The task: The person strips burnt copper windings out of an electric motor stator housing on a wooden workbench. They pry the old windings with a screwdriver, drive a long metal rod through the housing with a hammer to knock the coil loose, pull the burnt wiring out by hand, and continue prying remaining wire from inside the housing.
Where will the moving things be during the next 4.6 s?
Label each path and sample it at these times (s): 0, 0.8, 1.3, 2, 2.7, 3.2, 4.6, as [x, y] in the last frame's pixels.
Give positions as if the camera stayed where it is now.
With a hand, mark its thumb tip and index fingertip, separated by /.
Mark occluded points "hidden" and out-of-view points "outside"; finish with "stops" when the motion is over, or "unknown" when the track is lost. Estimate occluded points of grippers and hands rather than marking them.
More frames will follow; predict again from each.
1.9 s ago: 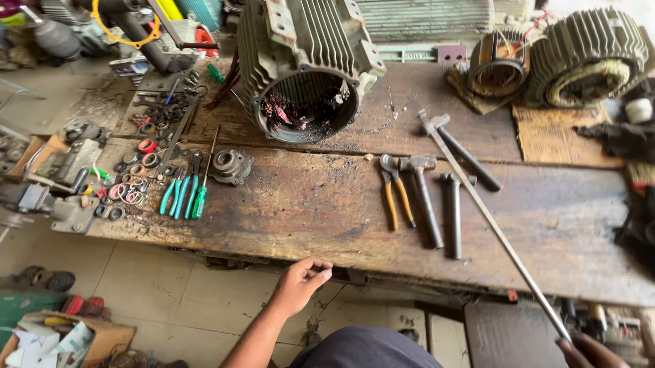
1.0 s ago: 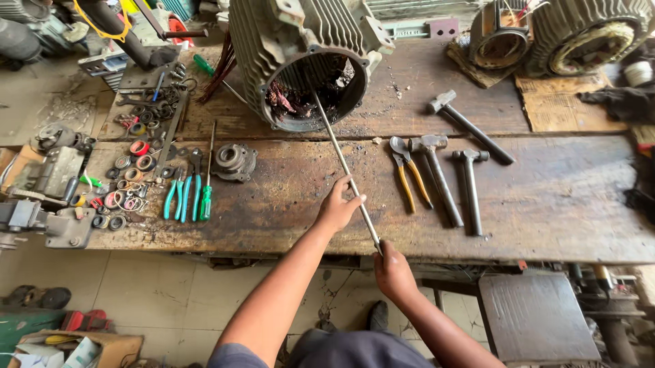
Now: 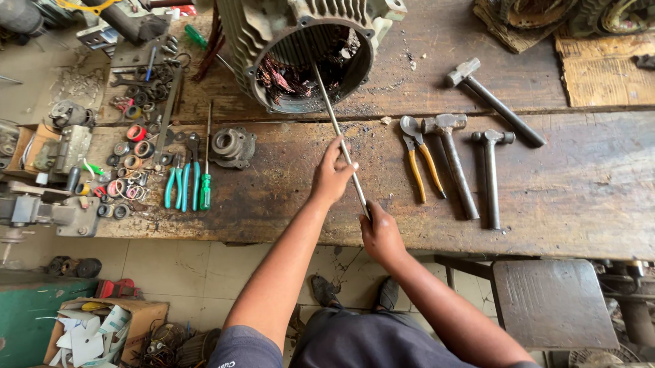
long metal rod: [337, 128] [325, 112] [335, 130] [345, 135] [346, 132] [354, 121] [352, 114]
large sledge hammer with dark handle: [454, 162] [454, 162] [454, 162] [451, 158] [453, 266] [398, 294] [429, 314]
left hand: [357, 165]/[340, 132] [370, 156]/[352, 154] [377, 210]/[364, 209] [393, 202]/[369, 199] [386, 206]/[377, 192] [405, 183]/[393, 177] [401, 163]/[388, 155]
right hand: [362, 217]/[366, 205] [346, 206]/[358, 182] [322, 245]/[344, 206] [457, 177]/[470, 169] [456, 277]/[436, 259] [397, 315]/[387, 286] [423, 324]/[400, 299]

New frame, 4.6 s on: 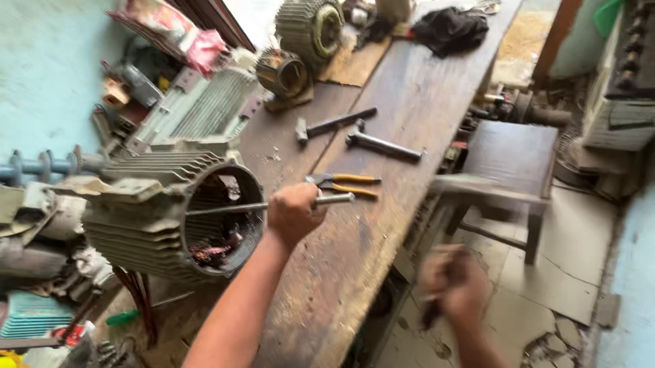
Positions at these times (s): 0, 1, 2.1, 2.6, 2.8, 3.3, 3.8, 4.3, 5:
long metal rod: [268, 205] [271, 212] [265, 214] [266, 220] [265, 221] [259, 219] [256, 217] [256, 210] [260, 212]
large sledge hammer with dark handle: [458, 235] [440, 256] [543, 298] [385, 259] [546, 311] [468, 285] [369, 257] [492, 289] [512, 288]
left hand: [325, 192]/[314, 199] [324, 205]/[314, 211] [319, 210]/[306, 215] [315, 213]/[309, 221] [321, 224]/[312, 228] [314, 218]/[302, 229] [299, 213]/[290, 216] [297, 211]/[288, 222] [300, 207]/[292, 213]
right hand: [468, 247]/[440, 257] [448, 265]/[431, 273] [545, 318]/[498, 294] [398, 289]/[393, 284] [435, 289]/[429, 288] [464, 301]/[431, 293] [389, 280]/[377, 284] [471, 284]/[454, 278] [487, 286]/[466, 279]

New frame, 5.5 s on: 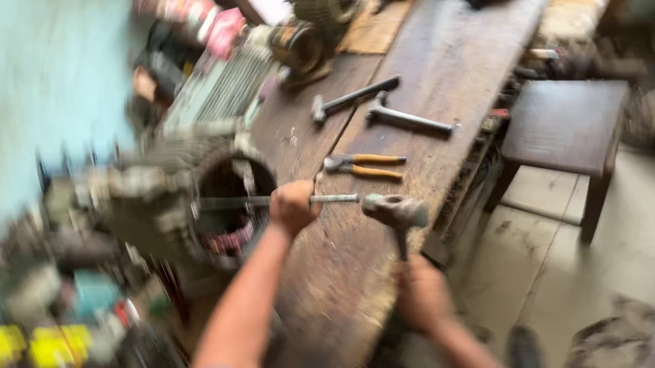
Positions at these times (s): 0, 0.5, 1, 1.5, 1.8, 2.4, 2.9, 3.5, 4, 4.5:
long metal rod: [274, 201] [271, 200] [272, 202] [266, 200] [270, 201] [271, 202] [264, 204] [266, 203] [269, 198] [265, 191]
large sledge hammer with dark handle: [401, 245] [557, 278] [452, 231] [409, 240] [395, 242] [435, 243] [437, 231] [504, 247] [401, 227] [370, 246]
left hand: [317, 192]/[309, 197] [312, 192]/[305, 197] [308, 188]/[302, 197] [299, 193]/[293, 201] [305, 193]/[299, 200] [303, 194]/[298, 198] [295, 194]/[290, 204] [296, 193]/[290, 202] [298, 184]/[293, 194] [299, 179]/[293, 185]
right hand: [411, 266]/[411, 265] [525, 271]/[507, 256] [454, 240]/[426, 244] [441, 255]/[427, 264] [416, 258]/[408, 266] [426, 249]/[416, 254] [440, 253]/[432, 260] [482, 275]/[449, 266] [417, 243]/[398, 249] [398, 233]/[385, 244]

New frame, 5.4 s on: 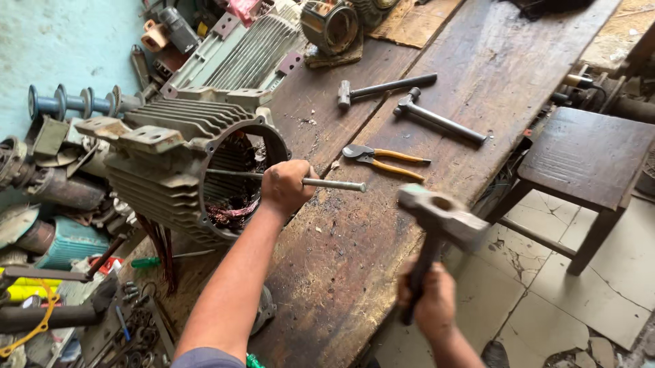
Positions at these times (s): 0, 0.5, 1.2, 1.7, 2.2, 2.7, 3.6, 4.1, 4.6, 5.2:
long metal rod: [280, 179] [280, 181] [275, 168] [276, 176] [273, 176] [267, 181] [278, 189] [273, 181] [273, 183] [265, 177]
large sledge hammer with dark handle: [429, 250] [398, 226] [552, 283] [378, 226] [461, 261] [518, 271] [539, 298] [451, 257] [428, 259] [392, 227]
left hand: [311, 166]/[304, 180] [311, 173]/[307, 180] [301, 161]/[296, 173] [299, 166]/[291, 174] [310, 138]/[300, 148] [293, 169]/[284, 179] [302, 180]/[294, 188] [295, 169]/[288, 180] [300, 172]/[294, 179] [288, 168]/[279, 177]
right hand: [440, 262]/[411, 263] [413, 264]/[409, 267] [542, 287]/[490, 285] [442, 248]/[421, 261] [448, 267]/[428, 277] [486, 294]/[447, 274] [522, 307]/[478, 284] [436, 272]/[413, 271] [445, 270]/[422, 274] [404, 249]/[390, 261]

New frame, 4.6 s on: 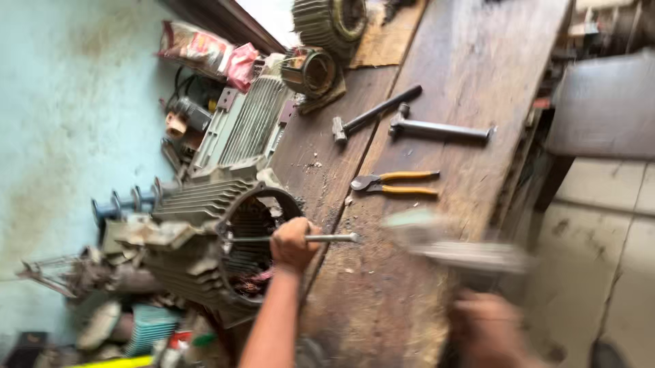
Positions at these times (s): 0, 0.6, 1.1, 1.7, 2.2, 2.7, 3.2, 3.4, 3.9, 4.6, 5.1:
long metal rod: [290, 239] [281, 235] [283, 240] [288, 238] [284, 238] [280, 236] [284, 240] [277, 240] [280, 240] [273, 245] [269, 246]
large sledge hammer with dark handle: [461, 281] [415, 254] [521, 289] [514, 256] [557, 278] [386, 264] [538, 277] [399, 256] [494, 266] [459, 267] [351, 277]
left hand: [313, 221]/[308, 229] [301, 221]/[294, 232] [305, 220]/[298, 230] [303, 224]/[298, 234] [303, 223]/[298, 234] [301, 221]/[295, 231] [298, 224]/[292, 235] [294, 227]/[291, 237] [297, 216]/[290, 221] [290, 226]/[283, 235] [290, 235]/[283, 242]
right hand: [481, 289]/[459, 299] [434, 274]/[425, 290] [453, 282]/[430, 288] [482, 290]/[450, 289] [473, 279]/[456, 284] [419, 279]/[408, 290] [432, 278]/[418, 290] [423, 275]/[411, 286] [416, 282]/[407, 282] [409, 288]/[397, 295] [381, 296]/[371, 306]

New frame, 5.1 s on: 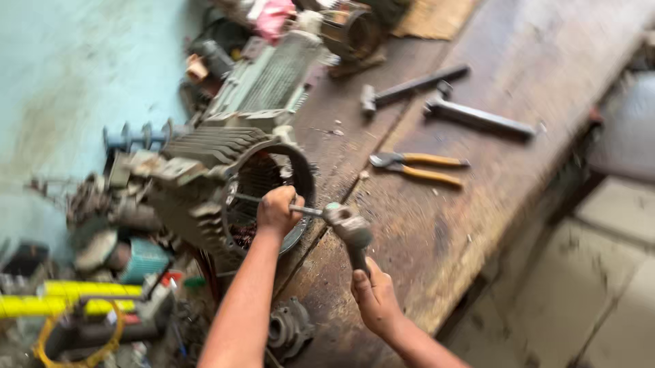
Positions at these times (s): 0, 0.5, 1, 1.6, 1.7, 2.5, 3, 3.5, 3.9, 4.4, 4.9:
long metal rod: [276, 204] [276, 210] [271, 202] [261, 199] [269, 204] [306, 221] [340, 255] [371, 239] [365, 252] [416, 263] [420, 146]
large sledge hammer with dark handle: [355, 250] [351, 271] [463, 263] [327, 237] [330, 248] [467, 228] [478, 234] [471, 236] [477, 114] [482, 44] [488, 40]
left hand: [299, 197]/[290, 204] [304, 182]/[297, 178] [286, 190]/[278, 197] [280, 184]/[273, 194] [277, 184]/[270, 196] [350, 217]/[340, 226] [397, 287]/[392, 267] [412, 230]/[390, 251] [395, 254]/[393, 265] [497, 301]/[498, 309] [456, 146]/[459, 154]
right hand: [382, 276]/[369, 283] [373, 283]/[364, 285] [438, 274]/[414, 271] [346, 258]/[344, 279] [342, 265]/[336, 262] [458, 260]/[469, 268] [474, 253]/[482, 249] [475, 238]/[480, 239] [488, 138]/[486, 139] [496, 72]/[493, 63] [521, 101]/[496, 102]

